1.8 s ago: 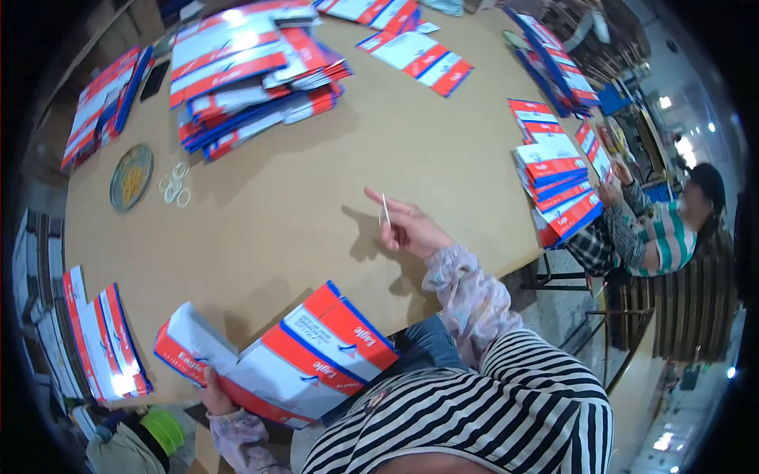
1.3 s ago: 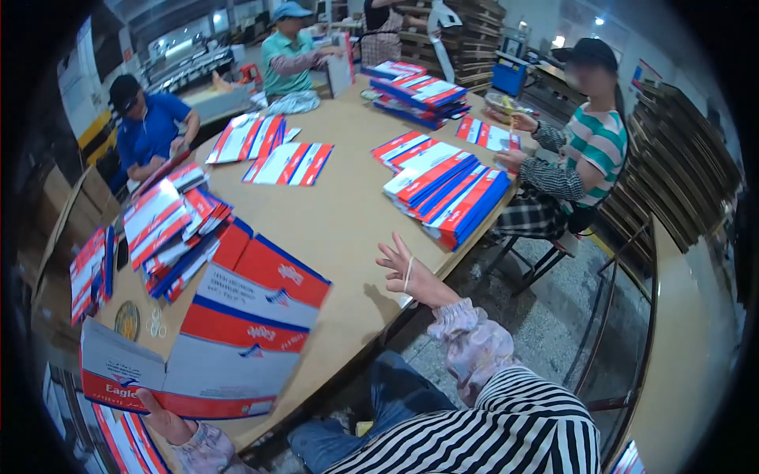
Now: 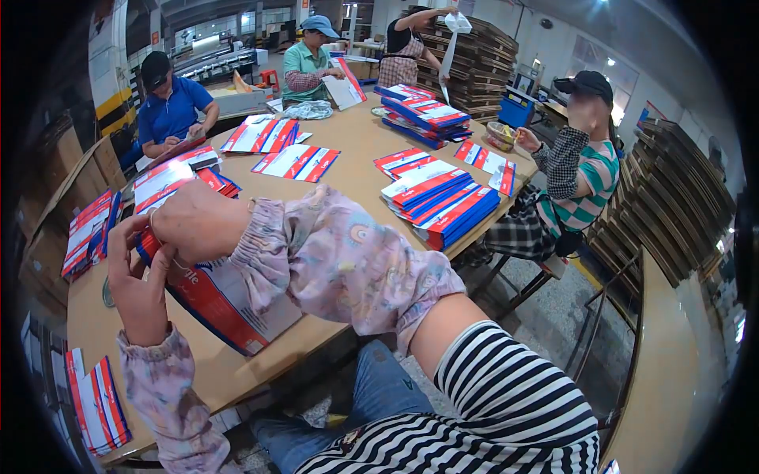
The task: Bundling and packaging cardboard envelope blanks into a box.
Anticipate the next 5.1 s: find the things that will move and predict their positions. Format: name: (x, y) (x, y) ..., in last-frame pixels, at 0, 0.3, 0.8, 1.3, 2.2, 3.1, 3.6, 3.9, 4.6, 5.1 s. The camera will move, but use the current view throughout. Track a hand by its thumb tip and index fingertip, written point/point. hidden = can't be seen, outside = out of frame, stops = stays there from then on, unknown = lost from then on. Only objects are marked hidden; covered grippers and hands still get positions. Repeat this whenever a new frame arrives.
bundle of red, white and blue Eagle blanks: (231, 302) (227, 305) (233, 306) (246, 280) (205, 328) (112, 433) outside (109, 410) (95, 394) (94, 402)
white rubber band: (160, 231) (159, 262) hidden hidden hidden hidden hidden hidden hidden hidden
left hand: (161, 247)/(136, 215) (138, 258)/(128, 231) (128, 268)/(136, 246) (164, 240)/(160, 228) (241, 330)/(227, 328) unknown
right hand: (185, 260)/(178, 234) (176, 274)/(170, 233) (173, 291)/(166, 245) (210, 234)/(233, 206) (195, 274)/(173, 223) (198, 362)/(166, 322) (165, 453)/(150, 434) (126, 355)/(136, 351) (108, 361)/(113, 364) (105, 365)/(115, 362)

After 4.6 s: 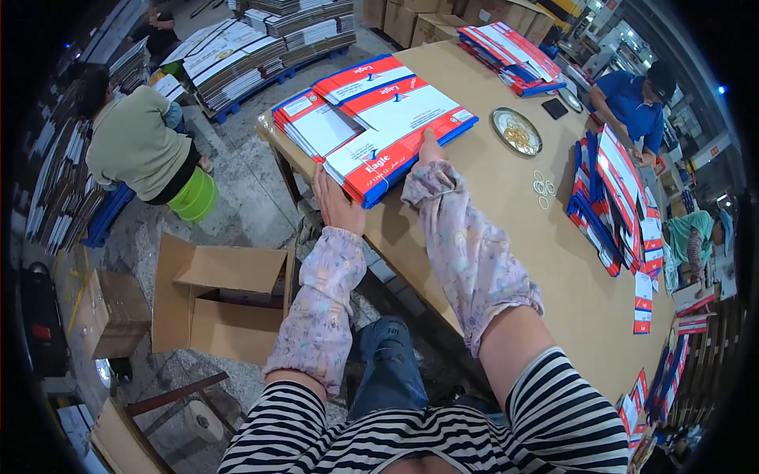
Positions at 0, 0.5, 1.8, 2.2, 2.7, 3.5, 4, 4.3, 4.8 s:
bundle of red, white and blue Eagle blanks: (391, 124) (379, 122) (362, 105) stops
bundle of red, white and blue Eagle blanks: (243, 316) (243, 316) (243, 316) (243, 316) (237, 327) (261, 311) (244, 312) stops
open brown cardboard box: (223, 302) (223, 302) (257, 329) (266, 321) stops
left hand: (357, 181)/(338, 160) (337, 184)/(329, 167) (297, 365)/(282, 370) (292, 339)/(285, 352) (285, 333)/(281, 349) (296, 321)/(289, 341) (280, 330)/(276, 355) (266, 329)/(269, 338) (262, 317)/(258, 325)
right hand: (425, 128)/(418, 132) (418, 124)/(420, 133) (465, 214)/(464, 192) (477, 210)/(479, 190) (330, 339)/(304, 331) (289, 274)/(285, 254) (293, 286)/(289, 265) (288, 278)/(290, 262) (283, 270)/(285, 257)

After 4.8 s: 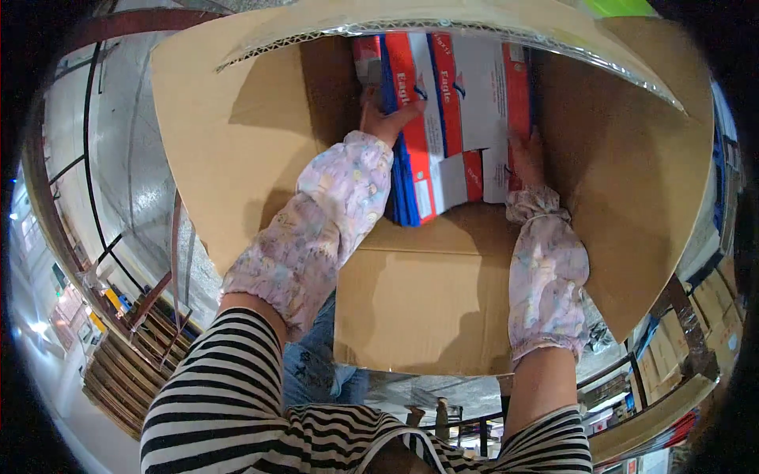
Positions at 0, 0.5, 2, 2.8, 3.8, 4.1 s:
bundle of red, white and blue Eagle blanks: (457, 118) (437, 223) outside outside outside outside
bundle of red, white and blue Eagle blanks: (448, 148) (410, 243) (297, 454) (391, 457) (381, 473) outside
left hand: (430, 110)/(411, 91) (333, 143)/(347, 129) outside/(361, 469) outside/(422, 456) outside outside
right hand: (515, 134)/(533, 129) (506, 140)/(502, 136) (308, 460)/(322, 451) outside (338, 450)/(338, 452) outside

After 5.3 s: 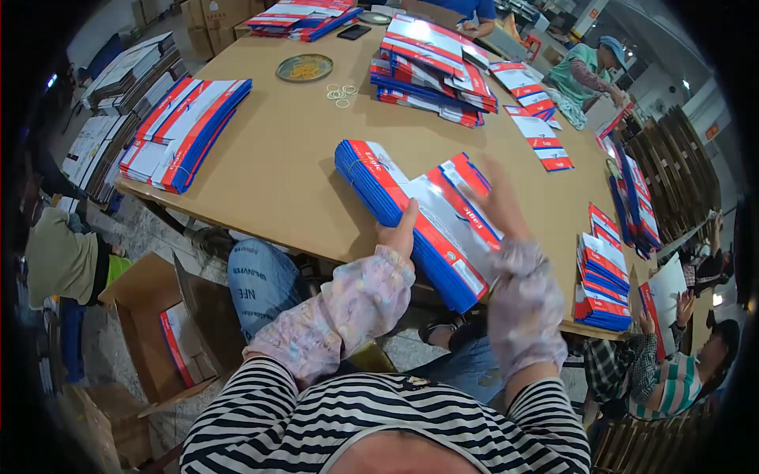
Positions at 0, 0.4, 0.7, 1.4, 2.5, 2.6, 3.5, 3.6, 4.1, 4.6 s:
thin yellow rubber band: (359, 161) (373, 155) (373, 155) (372, 154) (374, 156) (376, 156) (365, 138) (364, 138) (365, 137) hidden
left hand: (417, 203)/(406, 205) (400, 214)/(397, 213) (358, 171)/(349, 162) (362, 160)/(359, 155) (363, 160)/(365, 144) (365, 158)/(366, 145) (356, 135)/(359, 134) (357, 136)/(359, 134) (359, 142)/(358, 140) (373, 166)/(382, 143)
right hand: (465, 195)/(483, 166) (418, 257)/(430, 210) (413, 255)/(426, 209) (415, 257)/(426, 211) (422, 261)/(427, 215) (424, 261)/(428, 215) (425, 262)/(431, 215) (427, 263)/(432, 215) (425, 253)/(431, 214) (415, 167)/(413, 158)

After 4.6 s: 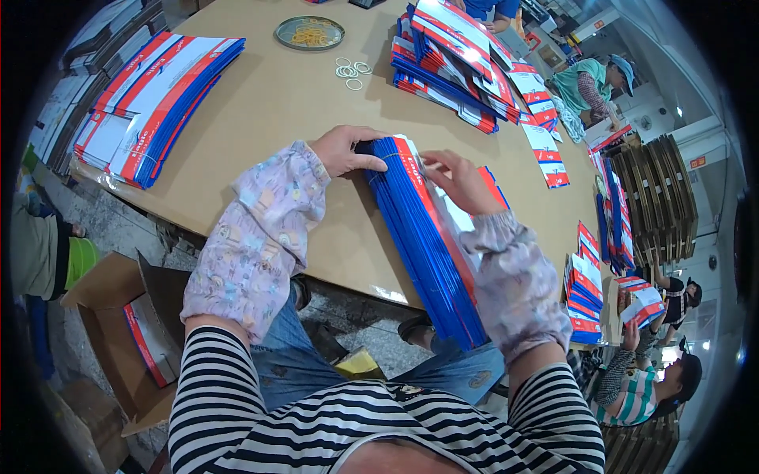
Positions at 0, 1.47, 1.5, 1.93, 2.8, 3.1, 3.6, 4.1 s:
thin yellow rubber band: hidden (409, 116) (408, 117) (393, 134) hidden hidden hidden hidden
left hand: (383, 169)/(393, 140) (395, 137)/(396, 133) (393, 136)/(395, 133) (387, 131)/(390, 137) (371, 147)/(384, 140) (368, 145)/(382, 140) (369, 148)/(380, 142) (373, 148)/(381, 145)
right hand: (427, 174)/(424, 161) (415, 112)/(411, 115) (413, 112)/(409, 116) (401, 118)/(400, 126) (407, 120)/(398, 135) stops

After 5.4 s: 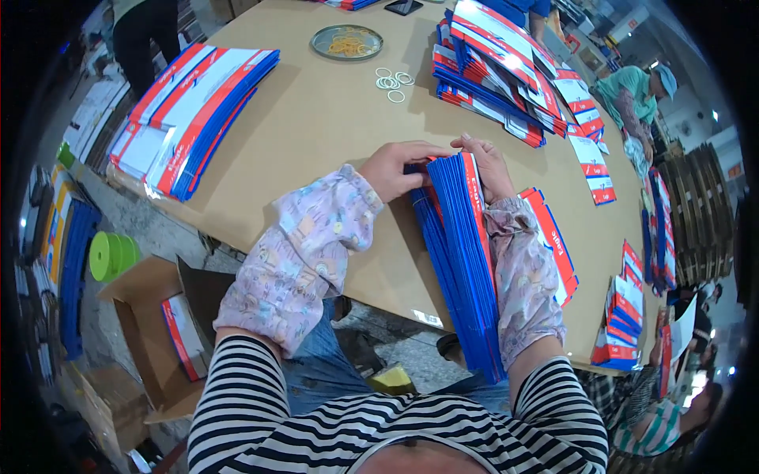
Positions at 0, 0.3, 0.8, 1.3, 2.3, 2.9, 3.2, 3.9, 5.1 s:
bundle of red, white and blue Eagle blanks: (484, 249) (483, 252) (487, 252) (486, 250) (483, 259) (501, 274) (501, 254) (502, 259) (509, 255)
bundle of red, white and blue Eagle blanks: (448, 273) (448, 273) (448, 273) (448, 273) (463, 294) (482, 310) (486, 307) (477, 307) (477, 307)
left hand: (429, 178)/(444, 155) (429, 179)/(450, 158) (434, 170)/(444, 157) (354, 65)/(355, 65) (432, 175)/(416, 160) (425, 199)/(402, 180) (419, 234)/(395, 201) (407, 283)/(402, 229) unknown
right hand: (463, 134)/(453, 145) (452, 144)/(440, 146) (456, 144)/(444, 143) (450, 154)/(441, 160) (483, 171)/(485, 161) (535, 349)/(536, 329) (553, 313)/(556, 294) (453, 298)/(475, 250) (462, 286)/(439, 271)

